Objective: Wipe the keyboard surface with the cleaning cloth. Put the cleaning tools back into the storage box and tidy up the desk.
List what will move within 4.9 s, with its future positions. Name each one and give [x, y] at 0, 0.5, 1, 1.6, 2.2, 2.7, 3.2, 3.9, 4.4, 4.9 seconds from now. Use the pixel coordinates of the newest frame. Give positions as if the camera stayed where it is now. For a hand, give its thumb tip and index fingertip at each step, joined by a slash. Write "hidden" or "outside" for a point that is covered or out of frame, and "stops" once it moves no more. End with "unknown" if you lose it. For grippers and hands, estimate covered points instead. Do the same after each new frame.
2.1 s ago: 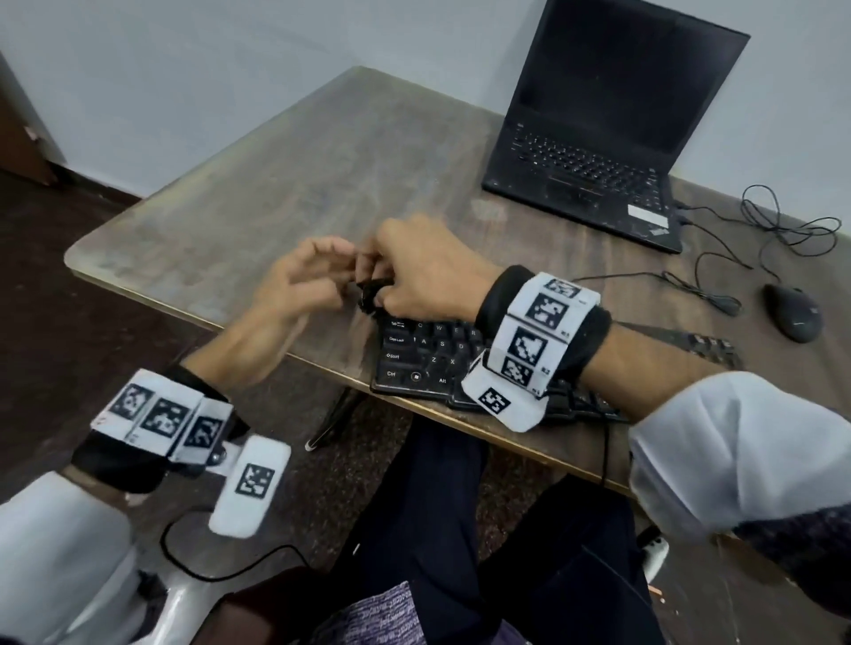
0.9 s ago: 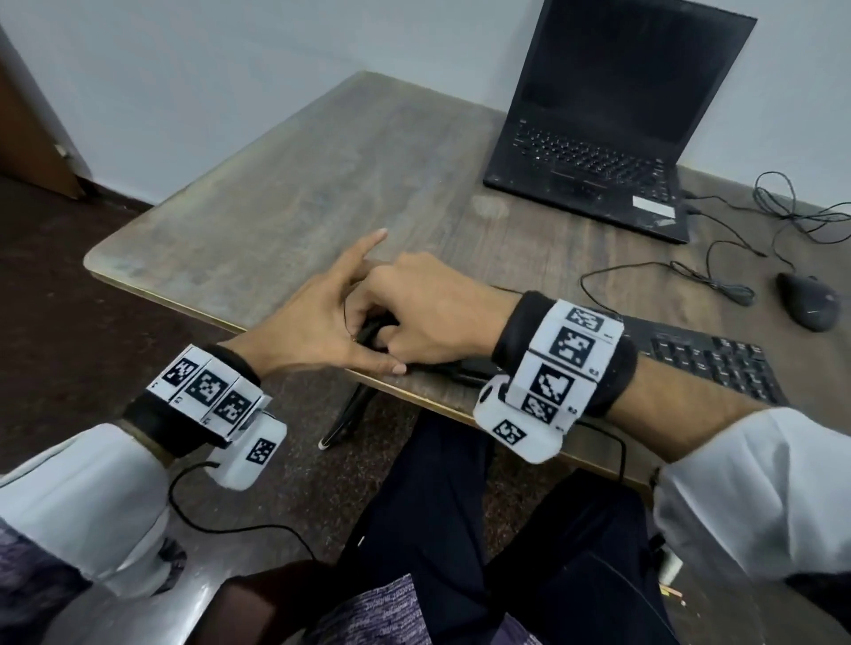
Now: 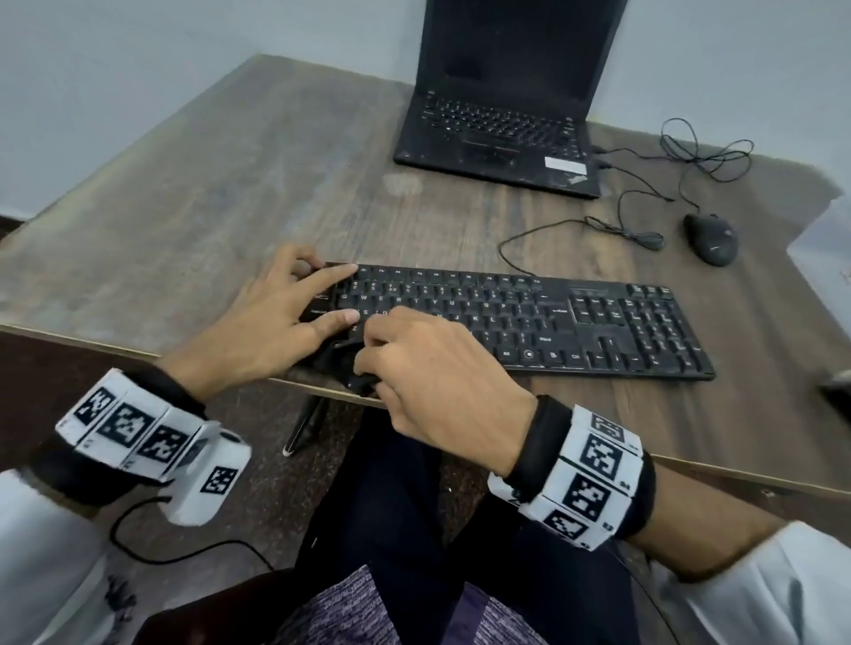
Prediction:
black external keyboard: [512, 323] [500, 323] [500, 323] [500, 323] [506, 324] [491, 320] [504, 319] [489, 318] [506, 319] [506, 271]
black cleaning cloth: [346, 362] [592, 375] [713, 360] [700, 316] [800, 358] outside outside outside outside [817, 373]
left hand: [352, 310]/[354, 271] [353, 307]/[364, 262] [348, 312]/[365, 266] [343, 311]/[357, 269] [369, 312]/[368, 255] [521, 385]/[504, 274] [523, 386]/[500, 264] [514, 388]/[507, 269] [510, 393]/[553, 263] [493, 316]/[530, 217]
right hand: [393, 388]/[371, 380] [601, 392]/[578, 378] [715, 374]/[709, 362] [683, 307]/[720, 302] [780, 361]/[784, 339] outside outside outside [704, 395]/[686, 280] [623, 347]/[590, 250]

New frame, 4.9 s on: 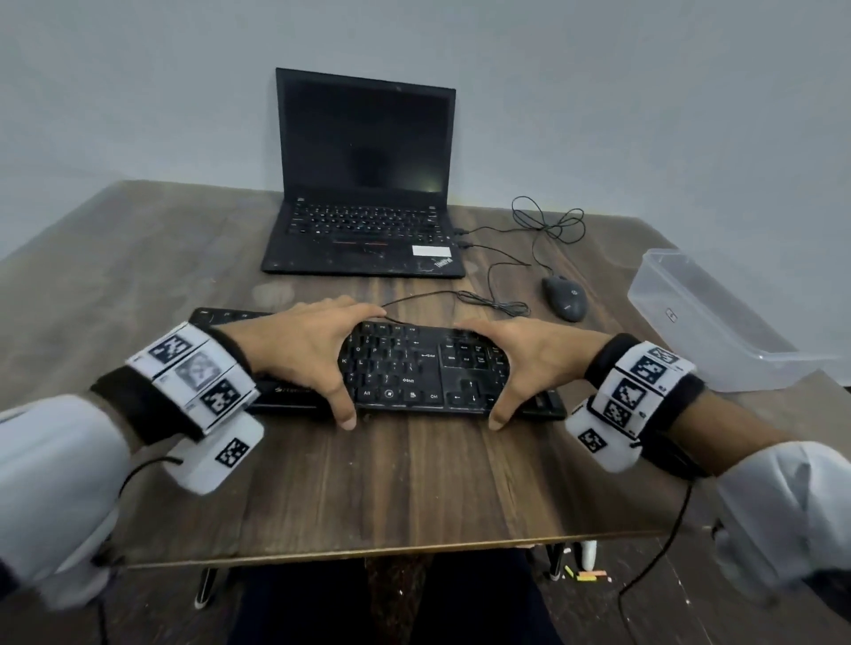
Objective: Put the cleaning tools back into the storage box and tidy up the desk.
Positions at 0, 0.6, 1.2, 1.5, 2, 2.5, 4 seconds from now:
black external keyboard: [383, 366] [396, 325] [375, 333] [377, 322] [391, 303] [397, 299] [427, 300]
black cleaning cloth: [675, 459] [675, 459] [675, 459] [675, 459] [675, 459] hidden [696, 447]
left hand: [356, 429]/[388, 316] [362, 360]/[390, 289] [263, 364]/[263, 294] [268, 358]/[263, 300] [295, 339]/[280, 277] [322, 363]/[293, 294] [681, 478]/[686, 412]
right hand: [494, 428]/[452, 335] [476, 366]/[454, 294] [489, 386]/[481, 302] [489, 363]/[486, 297] [502, 330]/[499, 272] [543, 344]/[538, 300] [746, 335]/[745, 324]

